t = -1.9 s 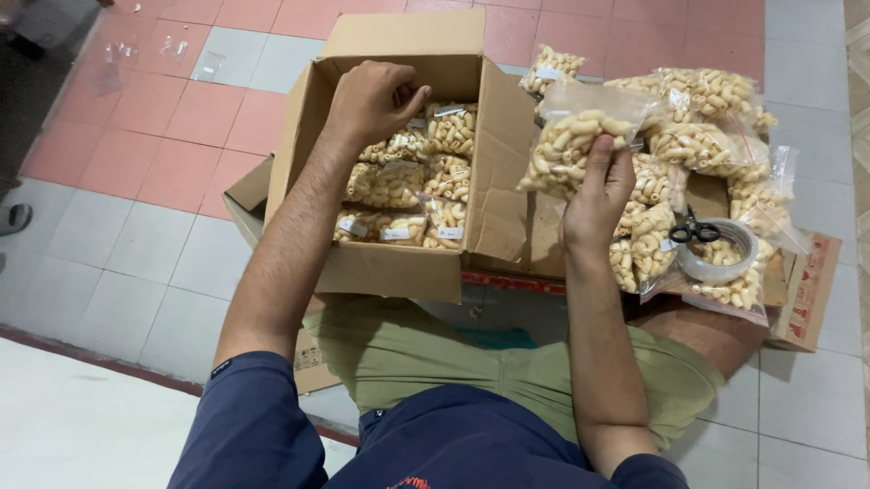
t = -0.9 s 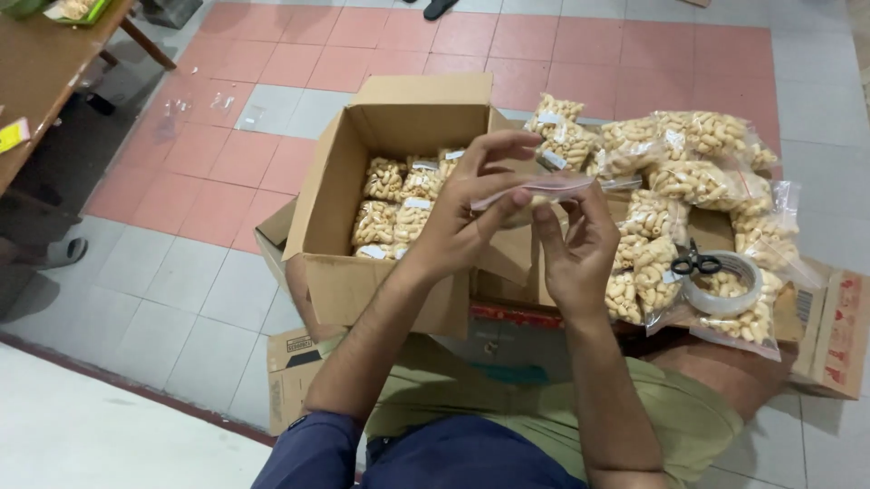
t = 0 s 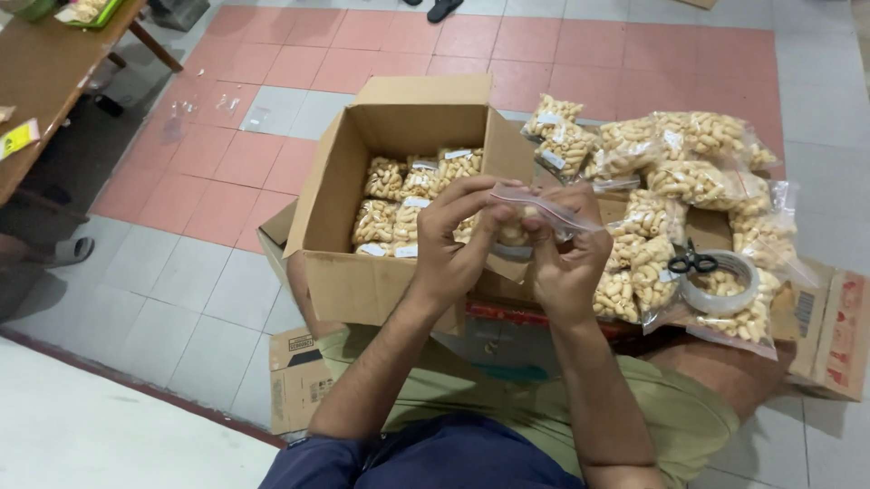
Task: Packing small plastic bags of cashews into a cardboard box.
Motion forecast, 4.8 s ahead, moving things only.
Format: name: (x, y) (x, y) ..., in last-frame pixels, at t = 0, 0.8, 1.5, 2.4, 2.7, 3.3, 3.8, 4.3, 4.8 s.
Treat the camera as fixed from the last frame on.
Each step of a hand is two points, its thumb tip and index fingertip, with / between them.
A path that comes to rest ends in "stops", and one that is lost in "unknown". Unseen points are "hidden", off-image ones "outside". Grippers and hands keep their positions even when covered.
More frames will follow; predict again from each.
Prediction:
small clear bag of cashews: (530, 217) (532, 218) (518, 212) (481, 242) (474, 234) (464, 187) (417, 168) (430, 171) (421, 176)
left hand: (511, 204)/(518, 201) (510, 208)/(507, 197) (494, 187)/(496, 168) (439, 209)/(399, 216) (459, 219)/(426, 212) (461, 227)/(448, 170) (421, 166)/(404, 149) (432, 166)/(413, 154) (414, 140)/(415, 141)
right hand: (527, 208)/(532, 213) (576, 198)/(545, 217) (526, 223)/(517, 203) (461, 287)/(476, 223) (472, 252)/(479, 221) (496, 237)/(523, 172) (519, 202)/(524, 183) (530, 202)/(531, 189) (541, 201)/(542, 189)

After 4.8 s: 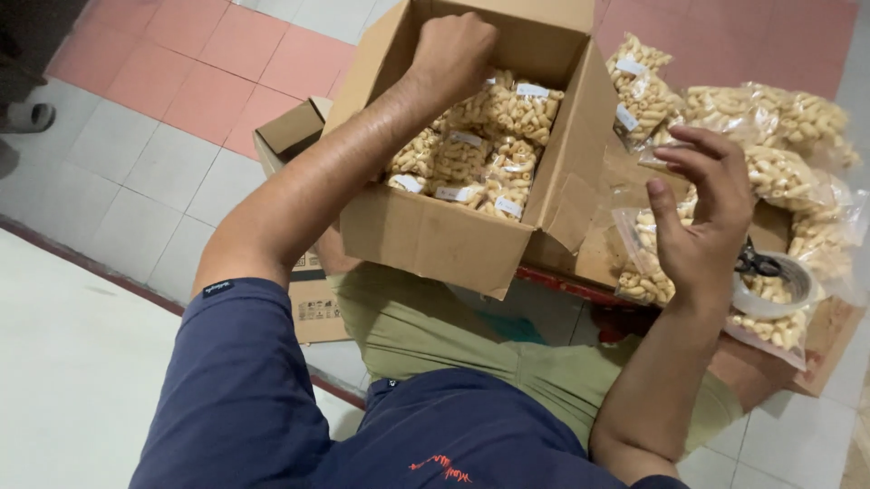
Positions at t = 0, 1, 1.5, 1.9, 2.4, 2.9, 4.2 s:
small clear bag of cashews: (476, 103) (480, 121) (482, 121) (480, 103) stops
small clear bag of cashews: (639, 234) (652, 229) (696, 196) (673, 229) (665, 194) (689, 193) (683, 218)
left hand: (476, 56)/(476, 58) (508, 121)/(498, 111) (495, 113)/(501, 112) (641, 262)/(673, 185) (667, 204)/(667, 184) (668, 208)/(671, 185) (648, 250)/(651, 200)
right hand: (652, 168)/(657, 154) (611, 266)/(648, 249) (755, 184)/(755, 185) (723, 215)/(782, 186) (678, 234)/(697, 213) (644, 232)/(674, 187) (653, 252)/(705, 200)

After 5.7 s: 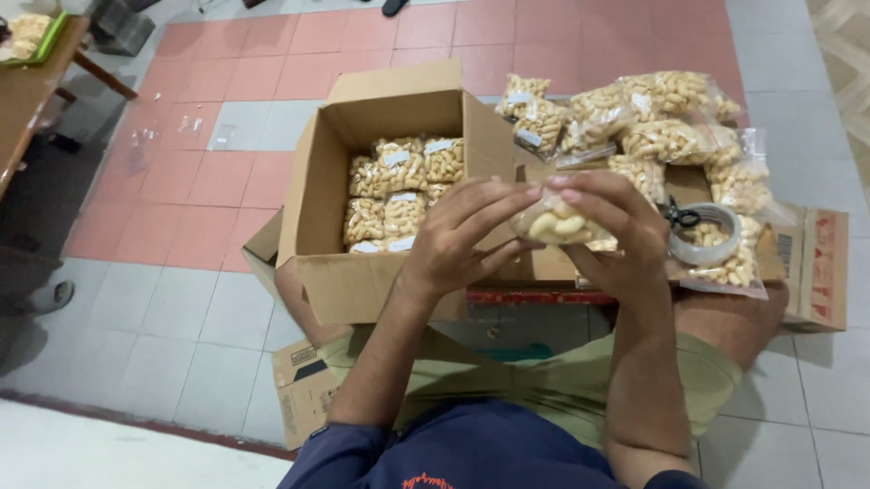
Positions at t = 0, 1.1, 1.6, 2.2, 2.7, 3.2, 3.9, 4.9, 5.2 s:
small clear bag of cashews: (557, 217) (340, 142) (372, 164) (372, 178) stops
left hand: (538, 239)/(538, 195) (324, 153)/(314, 126) (355, 159)/(360, 142) (364, 164)/(369, 157) (368, 169)/(368, 159) (374, 170)/(375, 153) (377, 166)/(376, 152) (371, 168)/(374, 156) (412, 135)/(411, 131)
right hand: (540, 230)/(553, 193) (532, 192)/(561, 129) (535, 198)/(552, 139) (536, 198)/(548, 144) (545, 192)/(556, 144) (547, 192)/(557, 144) (546, 191)/(556, 145) (567, 186)/(577, 135) (605, 182)/(619, 134)

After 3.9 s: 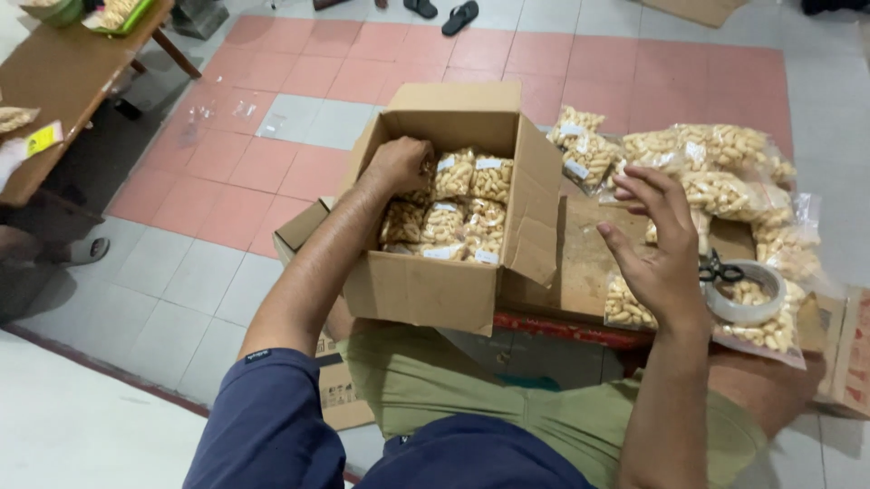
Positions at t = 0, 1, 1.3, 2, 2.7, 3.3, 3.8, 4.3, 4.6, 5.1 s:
small labelled bag of cashews: (576, 128) (576, 128) (576, 128) (576, 128) (576, 128) (600, 149) (627, 175) (600, 149) (573, 149) (575, 166)
left hand: (424, 173)/(425, 160) (418, 174)/(423, 163) (467, 148)/(467, 145) (547, 215)/(507, 209) (552, 216)/(517, 214) (556, 213)/(528, 208) (548, 198)/(514, 201) (565, 181)/(570, 171) (552, 156)/(552, 133) (561, 177)/(551, 161)
right hand: (598, 219)/(616, 177) (618, 218)/(636, 170) (656, 220)/(677, 176) (608, 235)/(621, 204) (567, 120)/(581, 75) (535, 181)/(546, 160) (593, 167)/(677, 169) (603, 181)/(635, 161) (566, 189)/(607, 156) (579, 181)/(581, 175)

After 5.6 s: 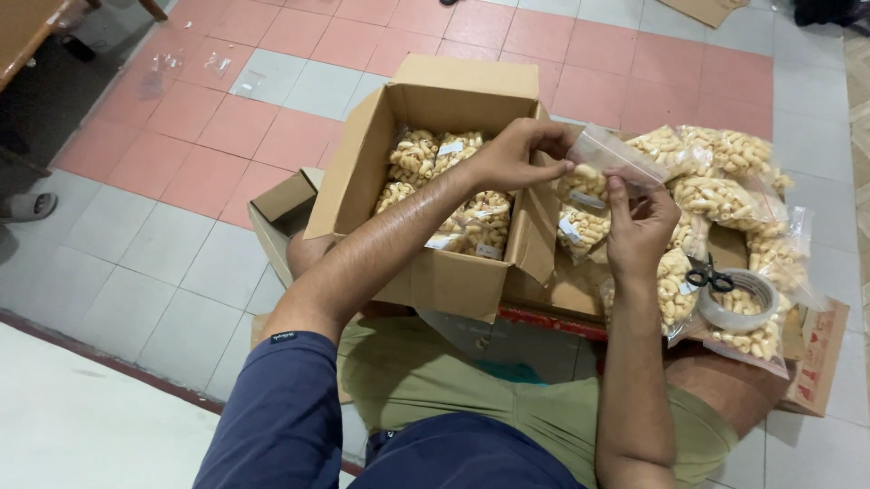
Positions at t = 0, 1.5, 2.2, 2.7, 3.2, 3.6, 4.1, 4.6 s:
left hand: (577, 170)/(578, 160) (569, 173)/(563, 157) (567, 177)/(564, 158) (573, 171)/(567, 158) (573, 161)/(570, 153) (577, 193)/(576, 161) (578, 189)/(578, 167) (589, 199)/(604, 142)
right hand: (608, 175)/(607, 173) (593, 185)/(617, 174) (589, 181)/(612, 174) (618, 176)/(619, 174) (590, 186)/(675, 149) (583, 192)/(620, 152) (569, 192)/(609, 164) (578, 192)/(615, 166)

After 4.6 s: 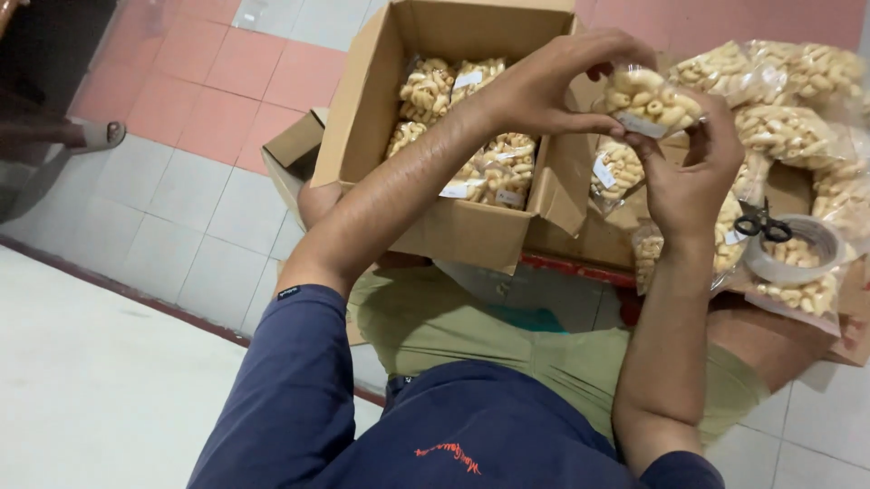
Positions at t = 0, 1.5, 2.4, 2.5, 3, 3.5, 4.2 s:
small labelled bag of cashews: (650, 102) (515, 140) (511, 157) stops
small labelled bag of cashews: (616, 171) (616, 171) (616, 171) (616, 171) (616, 171) (610, 161) (625, 102)
left hand: (628, 134)/(654, 59) (507, 141)/(484, 121) (474, 112)/(485, 76) (476, 108)/(490, 74) (562, 87)/(593, 64) (592, 171)/(559, 161) (592, 180)/(626, 86)
right hand: (616, 125)/(664, 90) (674, 108)/(686, 91) (669, 111)/(676, 96) (668, 113)/(674, 97) (693, 139)/(705, 108) (600, 189)/(603, 142) (612, 136)/(667, 74)

